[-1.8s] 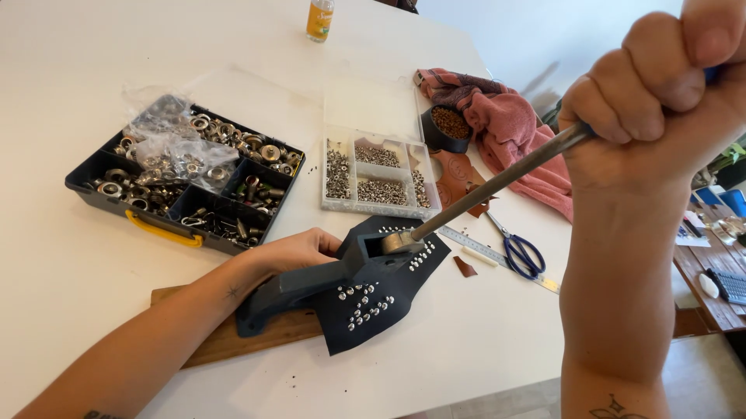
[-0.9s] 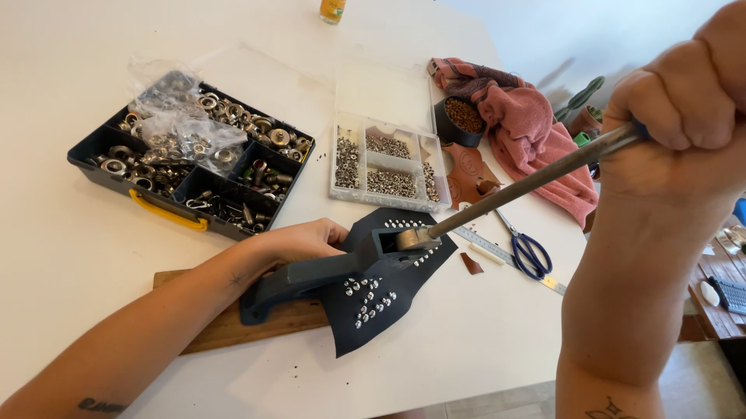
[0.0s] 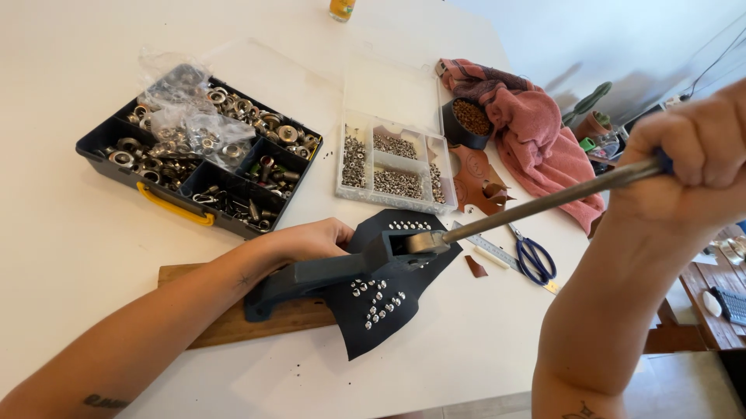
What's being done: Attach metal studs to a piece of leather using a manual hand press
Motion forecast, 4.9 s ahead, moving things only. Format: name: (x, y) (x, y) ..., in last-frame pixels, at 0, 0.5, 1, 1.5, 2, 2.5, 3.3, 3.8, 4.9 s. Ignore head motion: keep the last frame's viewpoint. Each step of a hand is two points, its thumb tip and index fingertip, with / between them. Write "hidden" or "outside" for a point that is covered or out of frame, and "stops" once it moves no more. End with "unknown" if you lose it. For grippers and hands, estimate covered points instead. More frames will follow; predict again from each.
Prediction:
hand press lever with blue grip: (615, 178) (590, 210) (577, 211) (622, 157) (618, 178) (589, 219) (630, 166) (625, 162) (593, 207)
left hand: (359, 267)/(368, 268) (364, 262)/(371, 264) (365, 255)/(364, 262) (369, 262)/(363, 268) (366, 262)/(361, 268) (367, 264)/(362, 271) (361, 266)/(353, 272) (359, 262)/(344, 270) (358, 264)/(356, 271)
right hand: outside (737, 173)/(719, 205) (718, 170)/(713, 197) outside outside (733, 190)/(718, 217) outside outside outside

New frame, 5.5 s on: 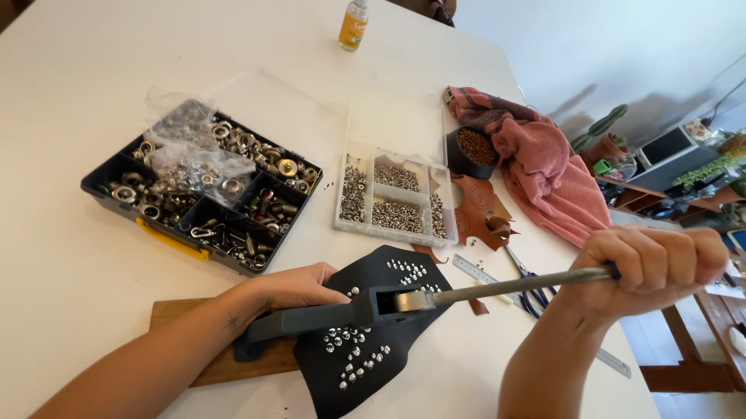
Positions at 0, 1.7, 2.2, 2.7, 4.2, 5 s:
black studded leather piece: (368, 329) (372, 316) (373, 316) (375, 315) (381, 310) (381, 309)
hand press lever with blue grip: (571, 277) hidden hidden hidden (611, 249) (611, 259)
left hand: (349, 304)/(349, 308) (359, 285)/(355, 284) (360, 282)/(355, 283) (360, 284)/(358, 282) (362, 293)/(372, 279) (362, 291)/(370, 274)

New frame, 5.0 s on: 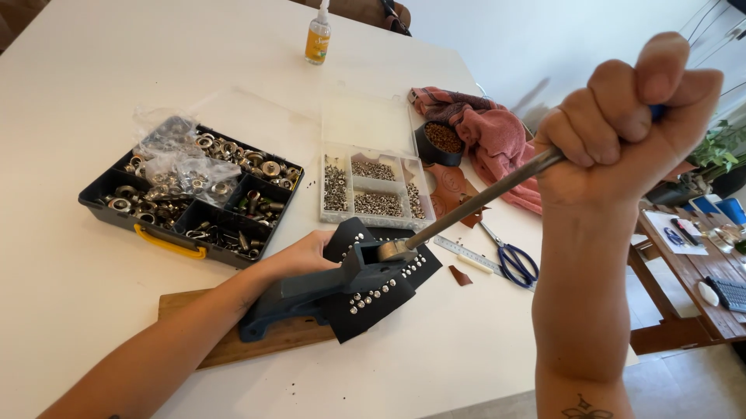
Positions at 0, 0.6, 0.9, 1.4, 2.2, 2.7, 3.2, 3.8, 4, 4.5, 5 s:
hand press lever with blue grip: (532, 169) (528, 209) (524, 211) (542, 168) (539, 160) (530, 196) (536, 167) (498, 136) (503, 141) stops
right hand: (659, 70)/(651, 100) (645, 164)/(640, 181) (633, 190)/(624, 208) (648, 101)/(662, 124) (671, 61)/(663, 100) (641, 144)/(637, 167) (658, 77)/(652, 112) (607, 14)/(607, 41) (615, 25)/(614, 49) (612, 23)/(612, 49) (630, 12)/(619, 52)

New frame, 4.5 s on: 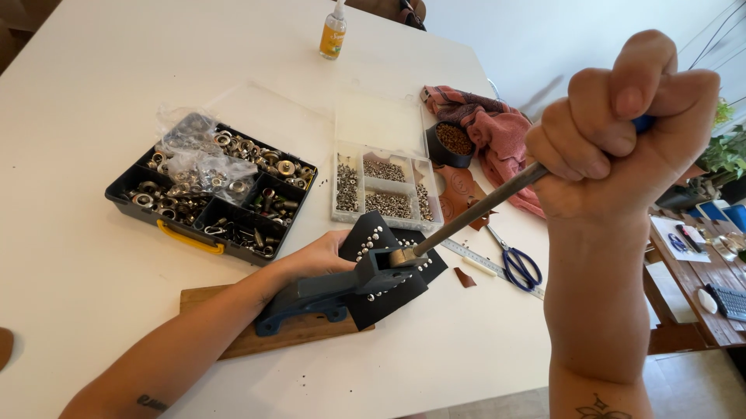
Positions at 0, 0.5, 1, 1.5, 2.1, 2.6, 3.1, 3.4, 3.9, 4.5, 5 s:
hand press lever with blue grip: (525, 178) (528, 179) (539, 214) (529, 229) (538, 193) (531, 192) (533, 187) (533, 187) (532, 184) (550, 203) (550, 209)
left hand: (369, 269)/(377, 248) (366, 271)/(374, 250) (363, 272)/(371, 252) (365, 273)/(373, 251) (358, 277)/(372, 254) (356, 278)/(369, 255) (352, 268)/(361, 257) (352, 265)/(357, 254) (353, 270)/(363, 255) stops
right hand: (631, 84)/(629, 114) (648, 77)/(635, 116) (656, 160)/(652, 187) (637, 211)/(626, 231) (656, 103)/(654, 138) (664, 98)/(651, 127) (662, 97)/(651, 122) (660, 94)/(648, 120) (659, 91)/(649, 123) (691, 139)/(672, 169) (687, 147)/(668, 179)

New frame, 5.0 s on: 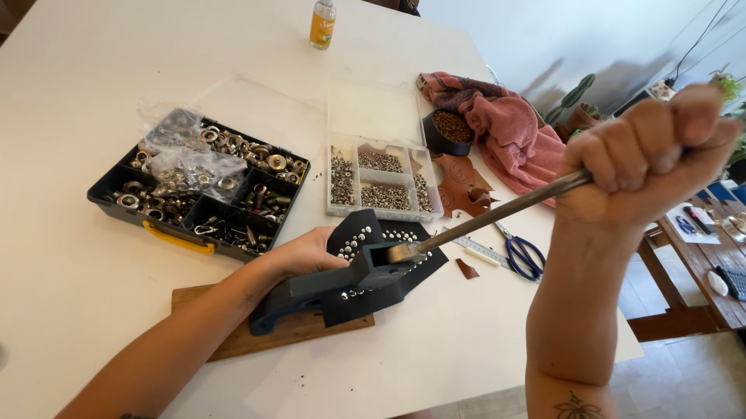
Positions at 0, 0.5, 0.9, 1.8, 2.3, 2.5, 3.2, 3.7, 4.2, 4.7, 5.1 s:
hand press lever with blue grip: (552, 190) (537, 208) (537, 212) (542, 184) (531, 159) (528, 156) (538, 158) (542, 156) (557, 186) (543, 216) (525, 227)
right hand: (705, 112)/(683, 150) (676, 156)/(655, 181) (661, 157)/(651, 188) (688, 111)/(677, 150) (667, 52)/(661, 79) (659, 48)/(653, 73) (669, 43)/(666, 86) (670, 48)/(670, 85) (694, 113)/(682, 154) (667, 169)/(651, 198) (644, 182)/(631, 210)

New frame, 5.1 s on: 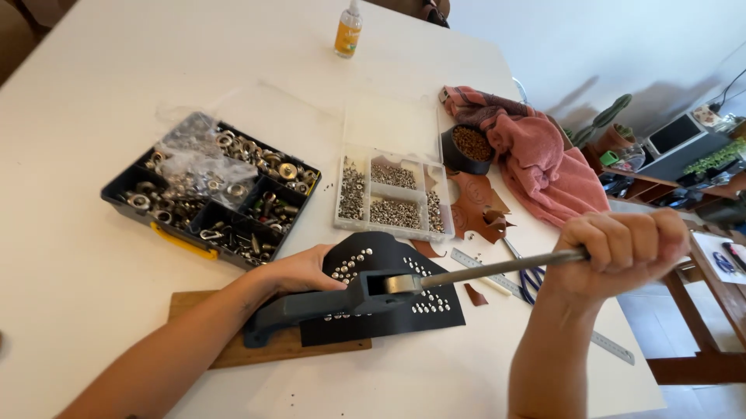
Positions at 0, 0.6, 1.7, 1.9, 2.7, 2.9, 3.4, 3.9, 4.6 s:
black studded leather piece: (378, 293) (372, 296) (372, 293) (372, 294) (374, 295) (372, 294) (380, 293) (375, 288) (480, 301)
hand press lever with blue grip: (543, 261) (561, 213) (557, 211) (565, 215) (547, 262) (544, 261) (319, 218) (220, 274) (220, 274)
left hand: (345, 290)/(361, 267) (351, 291)/(362, 272) (345, 288)/(355, 269) (345, 291)/(355, 272) (342, 295)/(348, 278) (343, 294)/(352, 276) (351, 272)/(354, 259) (349, 260)/(359, 250) (272, 259)/(285, 254)
right hand: (680, 230)/(664, 259) (741, 135)/(725, 170) (735, 119)/(728, 164) (732, 131)/(734, 181) (680, 232)/(668, 256) (686, 235)/(670, 255) (208, 183)/(179, 148) (461, 331)/(422, 394) (515, 330)/(515, 274)

